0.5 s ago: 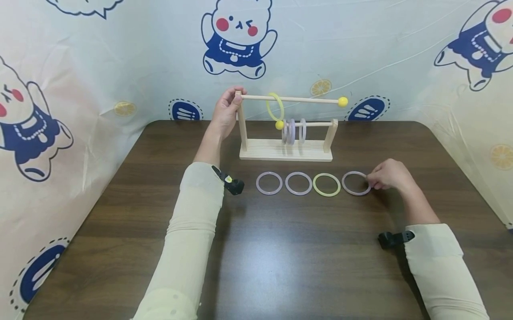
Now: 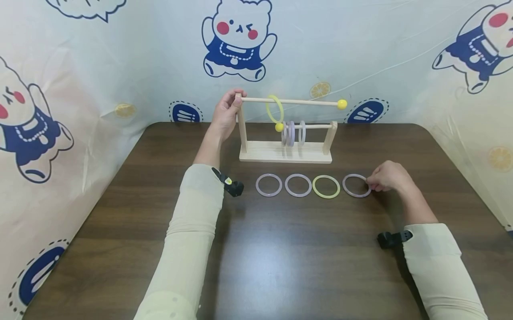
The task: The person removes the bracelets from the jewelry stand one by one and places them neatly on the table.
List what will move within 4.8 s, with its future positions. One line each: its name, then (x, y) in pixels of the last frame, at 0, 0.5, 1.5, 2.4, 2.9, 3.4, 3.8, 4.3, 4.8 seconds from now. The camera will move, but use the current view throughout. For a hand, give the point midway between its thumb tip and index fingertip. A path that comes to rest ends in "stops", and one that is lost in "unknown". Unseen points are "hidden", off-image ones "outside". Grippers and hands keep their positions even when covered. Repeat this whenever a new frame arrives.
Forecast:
right hand: (362, 185) (362, 186) (345, 169) (318, 142) (307, 137) (287, 119) (274, 110) stops

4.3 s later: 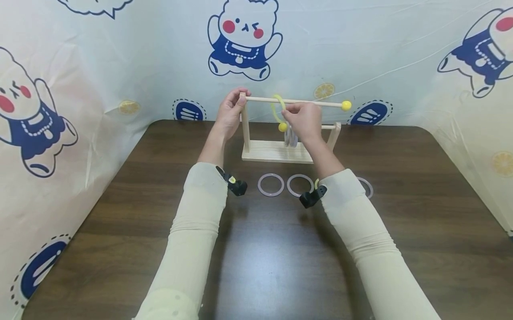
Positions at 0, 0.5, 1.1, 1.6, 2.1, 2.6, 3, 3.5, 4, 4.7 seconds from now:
yellow bracelet: (279, 109) (280, 108) (281, 107) (282, 106) (289, 105) (297, 105) (302, 105) (314, 106) (326, 107) (336, 105)
right hand: (276, 109) (275, 110) (278, 108) (281, 107) (288, 107) (298, 107) (304, 108) (315, 108) (327, 109) (337, 108)

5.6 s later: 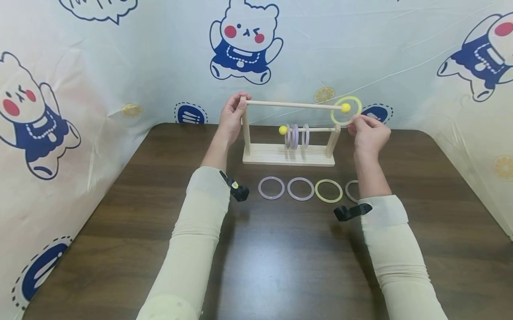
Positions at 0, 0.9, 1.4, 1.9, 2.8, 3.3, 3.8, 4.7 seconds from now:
yellow bracelet: (346, 111) (348, 122) (351, 126) (355, 129) (360, 140) (363, 147) (367, 155) (373, 164)
right hand: (346, 116) (351, 126) (353, 130) (358, 134) (364, 144) (368, 151) (373, 158) (379, 168)

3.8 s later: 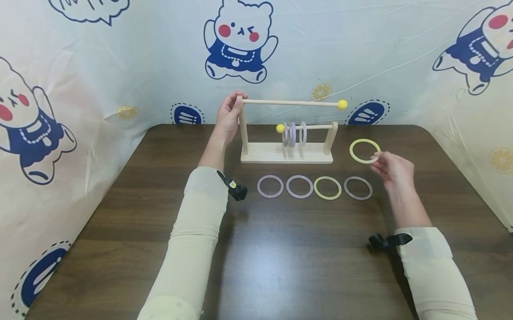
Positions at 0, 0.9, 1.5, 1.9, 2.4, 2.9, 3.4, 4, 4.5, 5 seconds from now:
yellow bracelet: (365, 151) (370, 161) (376, 166) (381, 173) (386, 179) (390, 185) (391, 187) stops
right hand: (370, 154) (376, 164) (383, 169) (389, 176) (394, 181) (396, 186) (397, 187) (399, 190) stops

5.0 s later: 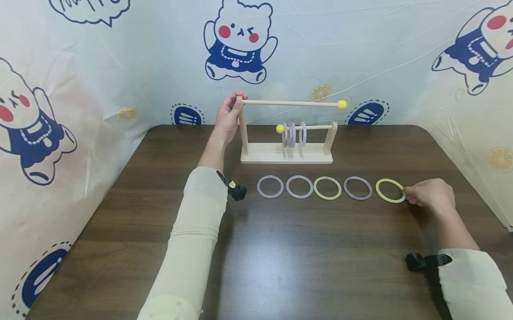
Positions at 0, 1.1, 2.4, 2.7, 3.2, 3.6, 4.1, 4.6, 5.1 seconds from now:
right hand: (401, 194) (365, 158) (328, 153) (321, 149) (307, 142) (297, 138) (285, 137) (278, 138) (277, 137)

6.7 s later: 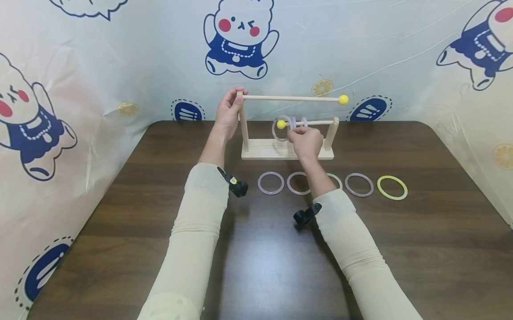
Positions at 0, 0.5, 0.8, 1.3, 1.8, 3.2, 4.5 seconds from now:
purple bracelet: (282, 128) (282, 127) (282, 126) (282, 127) (282, 129) (271, 158) (267, 188)
right hand: (285, 131) (287, 132) (286, 131) (287, 132) (288, 133) (278, 157) (273, 183)

